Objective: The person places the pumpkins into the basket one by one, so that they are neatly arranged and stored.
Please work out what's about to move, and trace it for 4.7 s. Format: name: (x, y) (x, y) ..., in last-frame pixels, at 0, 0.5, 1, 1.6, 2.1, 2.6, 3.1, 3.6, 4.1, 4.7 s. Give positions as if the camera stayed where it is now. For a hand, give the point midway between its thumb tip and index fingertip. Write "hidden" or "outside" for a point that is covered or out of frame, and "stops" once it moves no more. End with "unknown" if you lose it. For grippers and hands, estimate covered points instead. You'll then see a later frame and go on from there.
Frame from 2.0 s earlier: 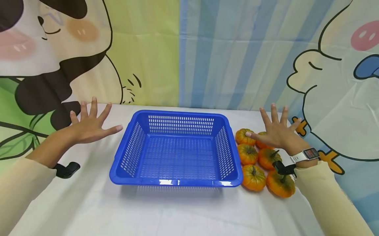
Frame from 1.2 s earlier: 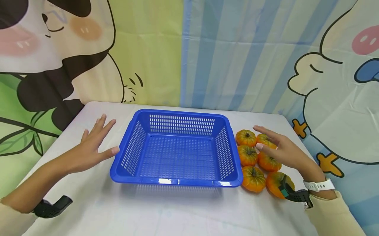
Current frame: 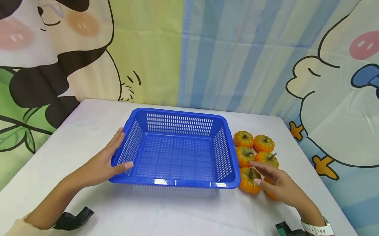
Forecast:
small orange pumpkin: (250, 181) (250, 181) (249, 181) (247, 181) (251, 174) (253, 157) (246, 147) (235, 138) (221, 129) (203, 122)
right hand: (250, 173) (247, 178) (245, 177) (243, 179) (249, 171) (254, 157) (248, 146) (235, 137) (222, 128) (203, 120)

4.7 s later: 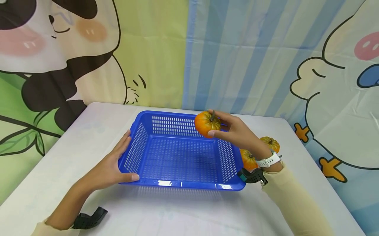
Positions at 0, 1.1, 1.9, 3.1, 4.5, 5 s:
small orange pumpkin: (207, 124) (168, 126) (161, 132) (155, 140) stops
right hand: (207, 122) (166, 123) (157, 130) (150, 139) (155, 126) (161, 118)

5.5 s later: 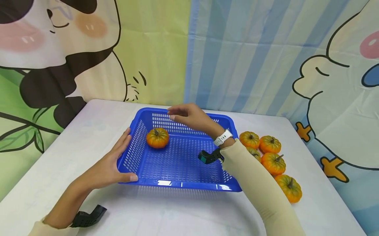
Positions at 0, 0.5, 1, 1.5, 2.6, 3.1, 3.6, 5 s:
right hand: (167, 114) (178, 111) (197, 111) (220, 112) (243, 134) (251, 138) (255, 144) (250, 151)

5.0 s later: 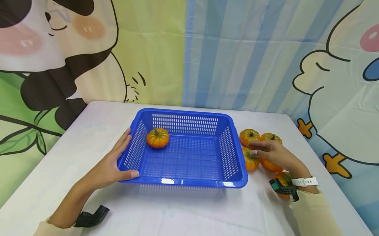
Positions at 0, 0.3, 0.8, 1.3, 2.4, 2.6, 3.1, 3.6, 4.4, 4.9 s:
small orange pumpkin: (250, 159) (248, 163) (247, 160) (247, 148) (251, 138) (252, 138) (252, 136) (246, 137) (237, 132) (227, 126)
right hand: (250, 149) (246, 156) (246, 152) (250, 142) (259, 133) (259, 132) (260, 130) (254, 130) (242, 125) (233, 119)

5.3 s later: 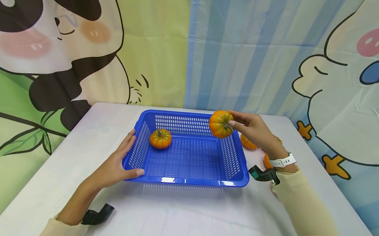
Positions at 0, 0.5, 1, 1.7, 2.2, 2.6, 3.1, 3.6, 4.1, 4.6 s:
small orange pumpkin: (221, 124) (210, 122) (204, 118) (194, 119) (186, 123) (183, 126) (182, 129) (183, 135) (184, 138) (185, 140)
right hand: (227, 118) (215, 115) (208, 112) (196, 113) (188, 117) (184, 119) (182, 124) (181, 129) (182, 132) (183, 135)

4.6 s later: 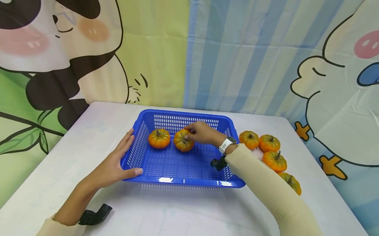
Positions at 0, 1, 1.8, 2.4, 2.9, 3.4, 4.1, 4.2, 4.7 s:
right hand: (182, 135) (183, 132) (183, 130) (185, 126) (189, 120) (195, 117) (212, 113) (214, 113) (229, 114)

